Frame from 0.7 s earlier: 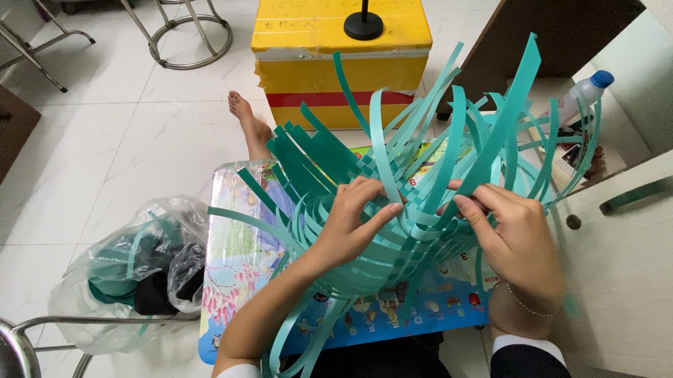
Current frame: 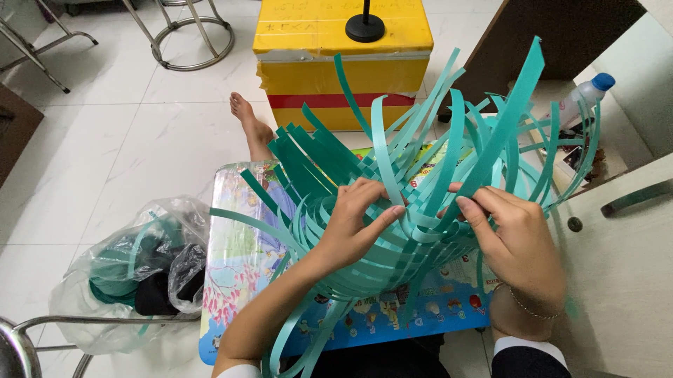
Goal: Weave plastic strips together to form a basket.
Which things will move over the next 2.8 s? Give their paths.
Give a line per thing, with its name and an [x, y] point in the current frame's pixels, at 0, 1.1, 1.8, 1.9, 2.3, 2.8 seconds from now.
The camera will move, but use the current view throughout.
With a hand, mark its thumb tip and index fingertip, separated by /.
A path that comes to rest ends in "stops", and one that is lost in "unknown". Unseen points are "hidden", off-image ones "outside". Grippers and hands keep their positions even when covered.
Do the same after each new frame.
left hand: [399, 210]/[404, 206] [396, 203]/[400, 202] [401, 208]/[403, 206] [400, 212]/[403, 209] [413, 235]/[414, 228] [422, 223]/[403, 225]
right hand: [462, 204]/[455, 209] [461, 194]/[450, 176] [430, 195]/[430, 187] [437, 185]/[441, 178] [418, 189]/[425, 187] [411, 203]/[425, 210]

